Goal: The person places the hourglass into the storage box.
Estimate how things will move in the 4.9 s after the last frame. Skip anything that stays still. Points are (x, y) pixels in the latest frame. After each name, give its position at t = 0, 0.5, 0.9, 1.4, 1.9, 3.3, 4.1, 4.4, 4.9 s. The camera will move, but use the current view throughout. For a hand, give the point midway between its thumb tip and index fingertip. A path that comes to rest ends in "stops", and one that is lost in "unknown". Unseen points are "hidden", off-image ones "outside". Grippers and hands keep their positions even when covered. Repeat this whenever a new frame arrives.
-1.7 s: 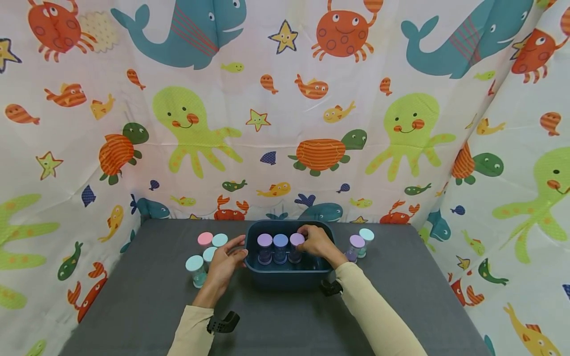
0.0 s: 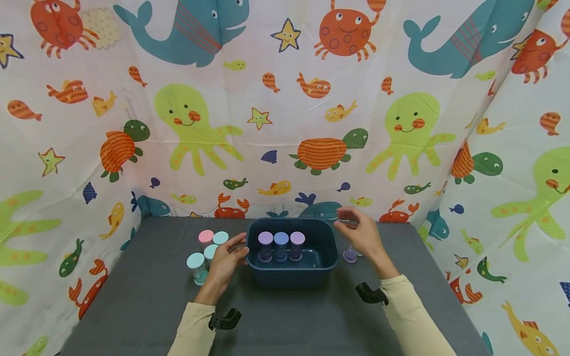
mint green hourglass: (364, 242) (364, 242) (364, 242) (364, 242) (364, 242) (377, 226) (353, 217) (342, 217) (318, 224)
right hand: (338, 216) (364, 217) (372, 224) (370, 231) (368, 232) (379, 216) (358, 206) (347, 207) (323, 214)

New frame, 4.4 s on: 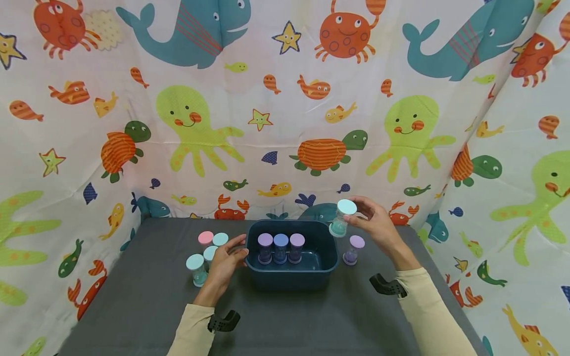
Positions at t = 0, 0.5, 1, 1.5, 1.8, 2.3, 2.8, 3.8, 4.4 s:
mint green hourglass: (342, 219) (318, 226) (296, 238) (279, 248) (273, 250) (270, 256) (265, 260) (262, 264) (263, 265)
right hand: (347, 208) (323, 215) (299, 227) (283, 239) (276, 242) (271, 249) (266, 254) (265, 260) (269, 249)

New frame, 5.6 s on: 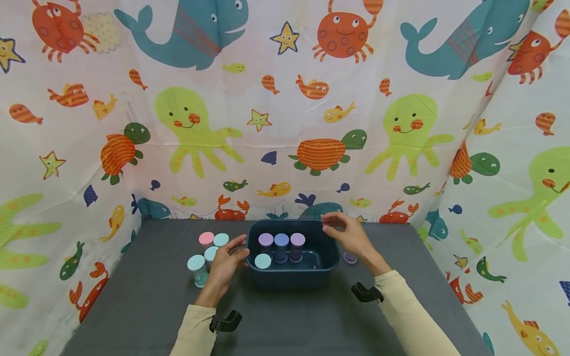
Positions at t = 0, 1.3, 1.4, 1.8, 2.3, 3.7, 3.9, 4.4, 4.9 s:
purple hourglass: (352, 253) (352, 253) (352, 253) (353, 249) (353, 249) (355, 244) (356, 241) (357, 233) (353, 230)
right hand: (325, 222) (360, 234) (360, 235) (359, 239) (357, 240) (358, 234) (358, 231) (360, 223) (356, 218)

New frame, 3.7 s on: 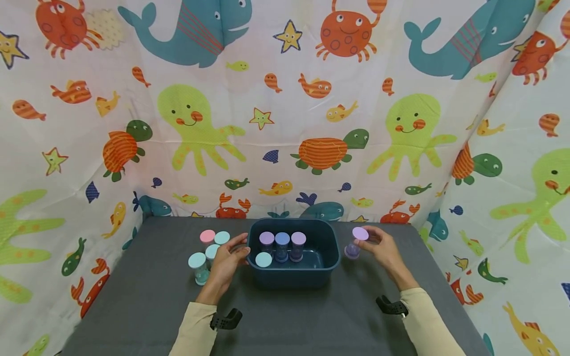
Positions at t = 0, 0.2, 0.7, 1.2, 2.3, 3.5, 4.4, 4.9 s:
purple hourglass: (356, 243) (357, 241) (358, 233) (354, 229) (327, 234) (294, 250) (285, 261) (284, 262)
right hand: (359, 234) (359, 231) (361, 223) (358, 218) (331, 225) (296, 244) (288, 257) (286, 259)

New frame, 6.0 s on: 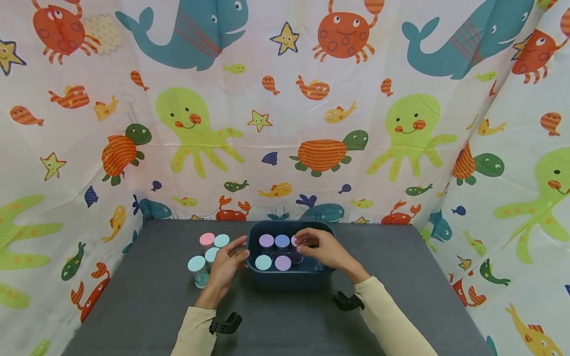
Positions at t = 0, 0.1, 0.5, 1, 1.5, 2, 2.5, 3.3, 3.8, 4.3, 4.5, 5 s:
mint green hourglass: (199, 272) (199, 272) (199, 272) (199, 272) (199, 272) (199, 272) (199, 272) (199, 272) (200, 272) (197, 273) (194, 272) (186, 258)
left hand: (251, 242) (251, 242) (251, 242) (251, 242) (251, 242) (250, 244) (230, 248) (201, 258) (201, 261) (199, 262) (196, 261) (188, 249)
right hand: (298, 243) (303, 240) (328, 231) (339, 235) stops

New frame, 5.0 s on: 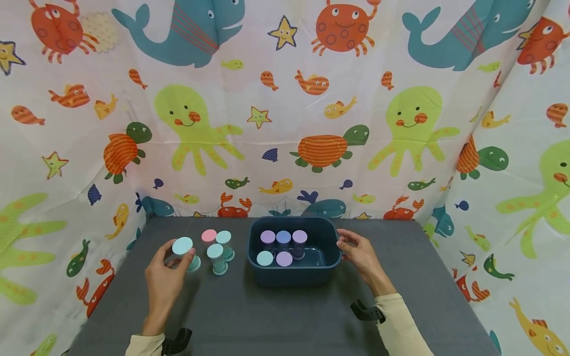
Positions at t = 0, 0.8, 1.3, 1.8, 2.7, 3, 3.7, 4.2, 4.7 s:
mint green hourglass: (187, 255) (217, 234) (248, 230) (278, 229) (313, 244) (316, 250) (320, 258) stops
left hand: (189, 246) (219, 223) (253, 217) (282, 218) (318, 235) (322, 243) (325, 255) (324, 259) (322, 250)

